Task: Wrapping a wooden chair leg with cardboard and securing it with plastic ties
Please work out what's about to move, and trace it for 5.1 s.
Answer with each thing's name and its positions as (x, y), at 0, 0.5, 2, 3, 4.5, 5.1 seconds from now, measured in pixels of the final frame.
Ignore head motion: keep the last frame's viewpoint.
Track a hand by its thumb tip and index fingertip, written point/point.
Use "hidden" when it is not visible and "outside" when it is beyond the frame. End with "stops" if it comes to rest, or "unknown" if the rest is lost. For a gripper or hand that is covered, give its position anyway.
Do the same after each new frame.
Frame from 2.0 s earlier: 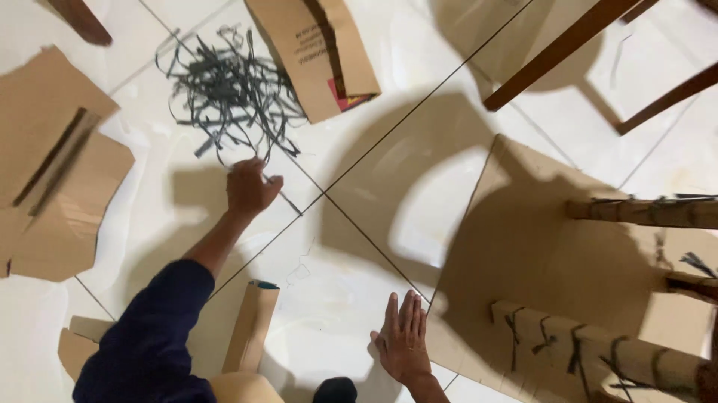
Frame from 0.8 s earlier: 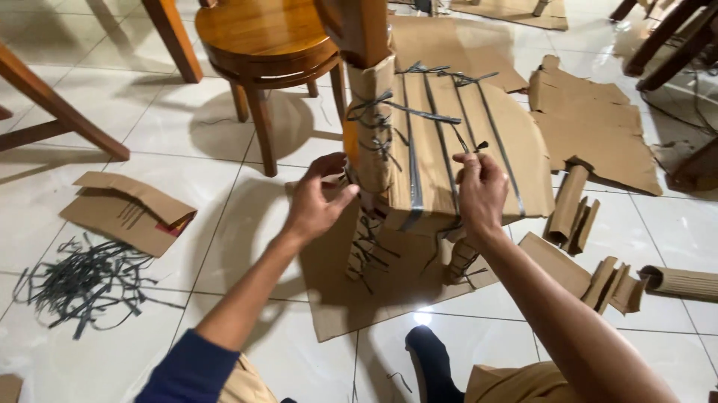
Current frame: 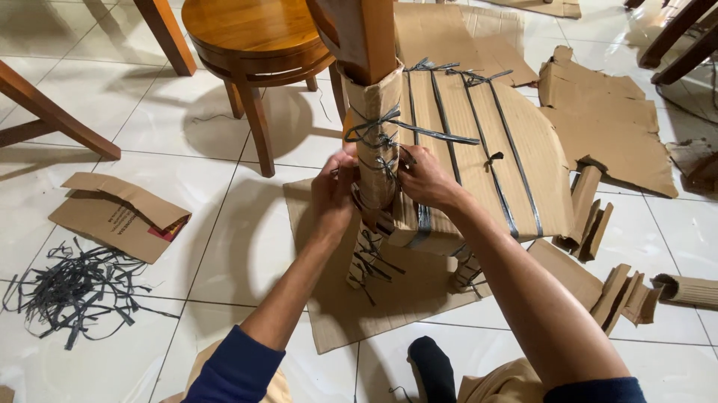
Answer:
dark grey plastic tie: (402, 157) (343, 166) (368, 218) (362, 211) (376, 199) (388, 212)
left hand: (351, 160)/(354, 146) (315, 161)/(315, 156) (361, 217)/(359, 212) (359, 217)/(359, 214) (367, 214)/(379, 201) (384, 199)/(389, 210)
right hand: (395, 172)/(395, 174) (403, 181)/(399, 186) (409, 214)/(394, 224) (388, 215)/(388, 226) (390, 211)/(378, 205) (394, 210)/(390, 212)

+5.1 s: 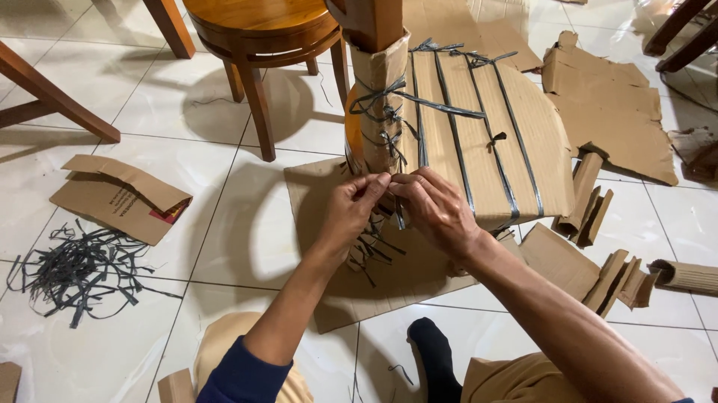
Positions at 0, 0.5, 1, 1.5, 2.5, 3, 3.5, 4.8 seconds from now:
dark grey plastic tie: (393, 190) (395, 162) (389, 166) (375, 172) (379, 168) (380, 171) (383, 181) (381, 181)
left hand: (390, 176)/(394, 189) (357, 173)/(358, 175) (335, 157)/(345, 169) (360, 169)/(363, 182) (361, 173)/(357, 165) (374, 175)/(363, 172) (379, 173)/(377, 176) (371, 170)/(373, 181)
right hand: (399, 189)/(395, 191) (432, 149)/(424, 160) (439, 137)/(430, 154) (397, 177)/(399, 171) (398, 168)/(397, 166) (408, 165)/(402, 165) (389, 190)/(384, 192) (393, 189)/(388, 195)

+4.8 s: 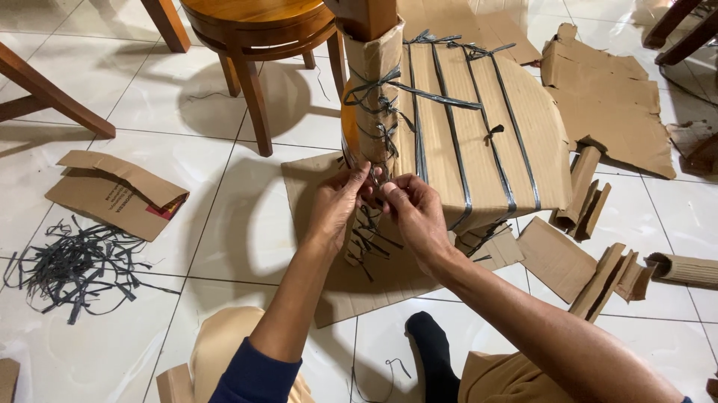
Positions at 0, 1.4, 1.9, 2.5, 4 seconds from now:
dark grey plastic tie: (376, 177) (391, 171) (396, 163) (400, 162) (390, 161)
left hand: (366, 166)/(368, 177) (384, 172)/(382, 178) (382, 172)/(377, 173) (383, 179)/(377, 170) (369, 183)/(355, 163)
right hand: (388, 184)/(383, 190) (389, 180)/(387, 183) (385, 166)/(383, 176) (386, 163)/(382, 179) (424, 163)/(420, 160)

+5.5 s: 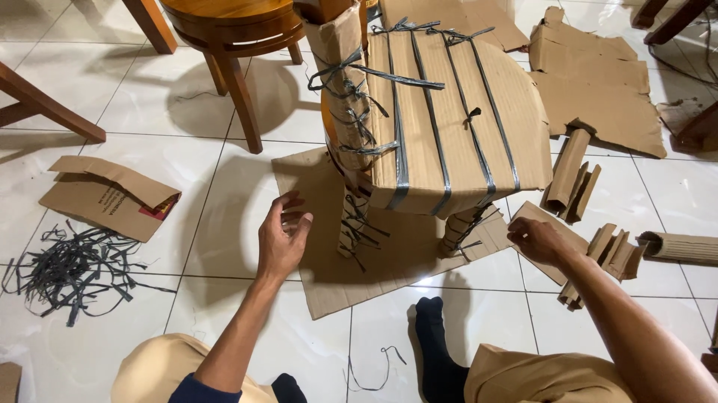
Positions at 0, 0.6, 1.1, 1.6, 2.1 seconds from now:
cardboard-wrapped wooden chair: (417, 112) (417, 112) (417, 112) (428, 106) (411, 126)
left hand: (308, 217)/(296, 194) (309, 218)/(297, 194) (358, 164)/(315, 132) (386, 111)/(352, 81) (348, 113)/(334, 122)
right hand: (510, 239)/(508, 233) (509, 238)/(507, 233) (475, 216)/(497, 191) (464, 199)/(487, 194) (434, 232)/(468, 224)

